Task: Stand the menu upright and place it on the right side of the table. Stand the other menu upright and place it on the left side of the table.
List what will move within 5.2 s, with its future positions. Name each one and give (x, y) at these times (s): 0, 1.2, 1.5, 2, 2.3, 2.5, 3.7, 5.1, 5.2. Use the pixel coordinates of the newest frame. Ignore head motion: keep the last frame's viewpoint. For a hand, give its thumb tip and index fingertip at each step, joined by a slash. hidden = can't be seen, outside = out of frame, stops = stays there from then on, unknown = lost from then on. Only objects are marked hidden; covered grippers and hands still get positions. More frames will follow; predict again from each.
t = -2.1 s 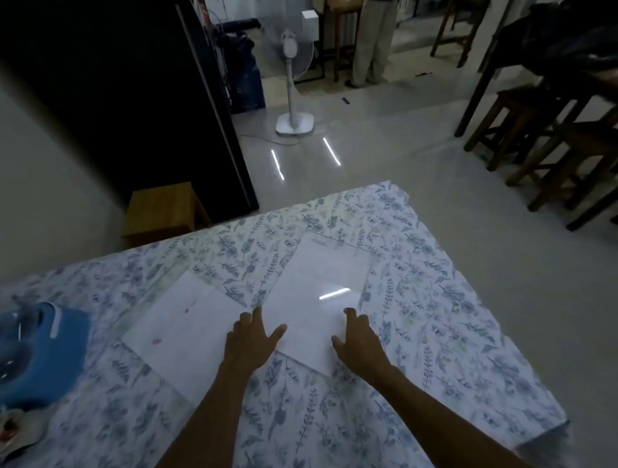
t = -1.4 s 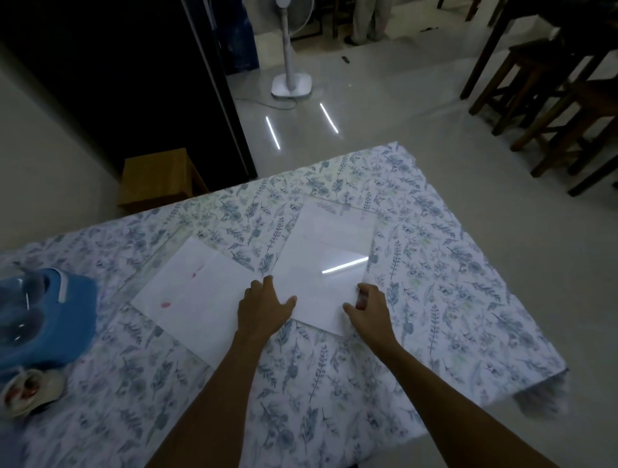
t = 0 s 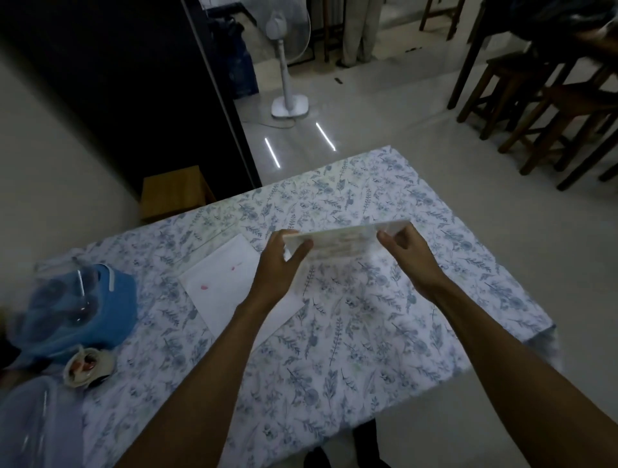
Thai food menu in clear stand: (346, 241) (334, 217) (334, 224) (323, 208) stops
Chinese food menu in clear stand: (237, 290) (237, 290) (237, 290) (237, 290) (237, 290) (237, 290) (226, 293) (188, 311) (188, 311)
left hand: (311, 242)/(305, 236) (310, 220)/(298, 214) (312, 254)/(301, 251) (306, 251)/(296, 251) (305, 252)/(295, 252) (306, 252)/(296, 253) (225, 339)/(218, 333) (177, 328)/(172, 318) (170, 325)/(170, 315)
right hand: (382, 233)/(380, 227) (367, 250)/(370, 248) (364, 242)/(364, 245) (361, 232)/(366, 239) (361, 232)/(365, 240) (362, 234)/(366, 241) (288, 301)/(297, 295) (253, 264)/(256, 277) (249, 263)/(254, 278)

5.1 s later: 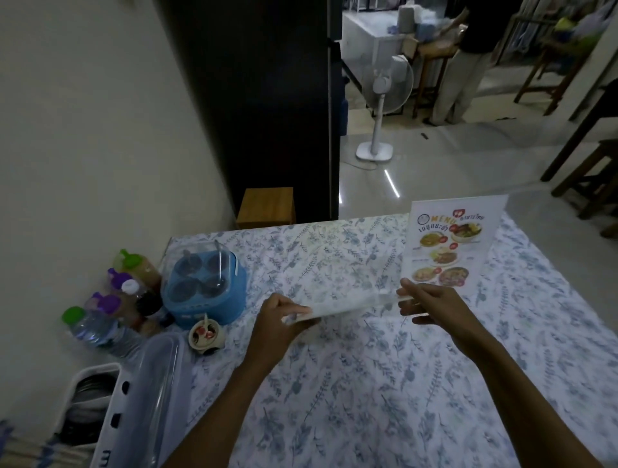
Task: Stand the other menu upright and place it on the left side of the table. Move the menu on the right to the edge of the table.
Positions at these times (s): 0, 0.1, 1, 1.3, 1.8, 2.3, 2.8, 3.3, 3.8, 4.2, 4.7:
Chinese food menu in clear stand: (346, 306) (351, 305) (341, 278) (338, 272) (336, 268) (333, 258) (332, 257) (332, 257) (327, 259) stops
left hand: (316, 320)/(310, 310) (318, 314)/(312, 307) (309, 268)/(307, 262) (311, 264)/(307, 255) (306, 265)/(305, 263) (305, 261)/(303, 257) (303, 260)/(300, 256) (306, 263)/(295, 278) (343, 259)/(327, 266) (427, 227)/(420, 233) (432, 216)/(427, 198)
right hand: (405, 280)/(397, 293) (407, 278)/(399, 294) (382, 249)/(383, 255) (373, 247)/(378, 252) (364, 250)/(376, 250) (356, 243)/(369, 242) (355, 241)/(368, 242) (366, 240)/(382, 229) (404, 239)/(419, 229) (453, 228)/(459, 216) (490, 210)/(485, 194)

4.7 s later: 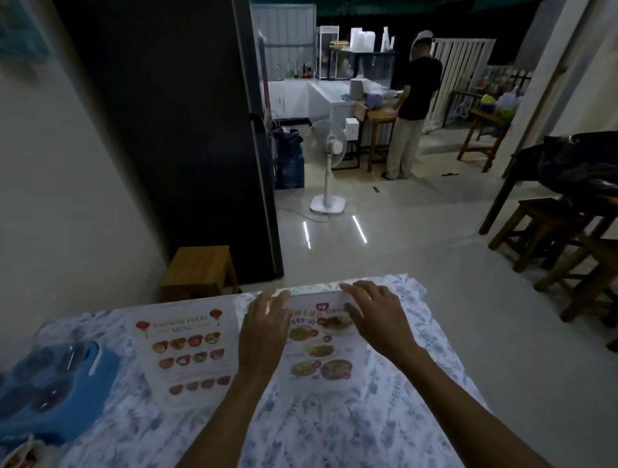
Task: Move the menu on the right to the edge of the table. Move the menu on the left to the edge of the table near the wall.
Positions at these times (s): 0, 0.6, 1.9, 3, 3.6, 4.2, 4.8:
Thai food menu in clear stand: (320, 343) (318, 343) (385, 253) (380, 249) (380, 250) (385, 253) (385, 253)
left hand: (288, 312)/(285, 292) (291, 351)/(283, 352) (362, 278)/(353, 278) (367, 272)/(360, 270) (366, 283)/(357, 271) (358, 310)/(342, 293) (246, 391)/(230, 370)
right hand: (349, 306)/(346, 286) (357, 323)/(362, 312) (421, 287)/(424, 289) (417, 277)/(418, 281) (418, 283)/(420, 276) (406, 311)/(406, 306) (289, 374)/(291, 358)

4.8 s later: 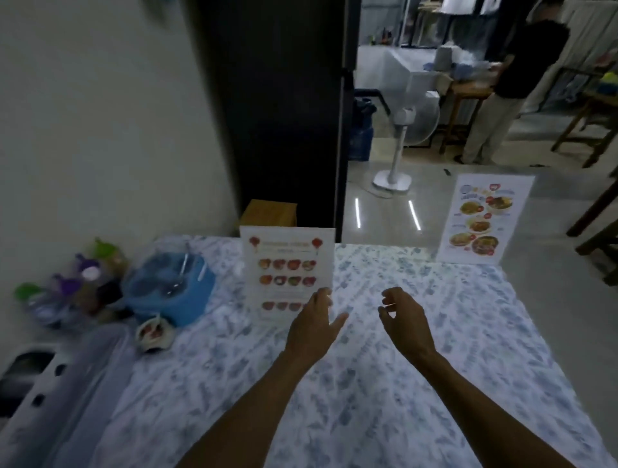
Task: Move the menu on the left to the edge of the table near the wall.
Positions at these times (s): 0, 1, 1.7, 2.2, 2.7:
Chinese food menu in clear stand: (287, 275) (283, 255) (216, 190) (185, 207) (175, 203)
left hand: (347, 311)/(331, 292) (258, 274)/(251, 263) (186, 213)/(183, 205) (162, 227)/(156, 225) (149, 224)/(145, 231)
right hand: (380, 309)/(383, 296) (316, 284)/(314, 280) (240, 224)/(241, 222) (209, 234)/(209, 233) (201, 231)/(204, 228)

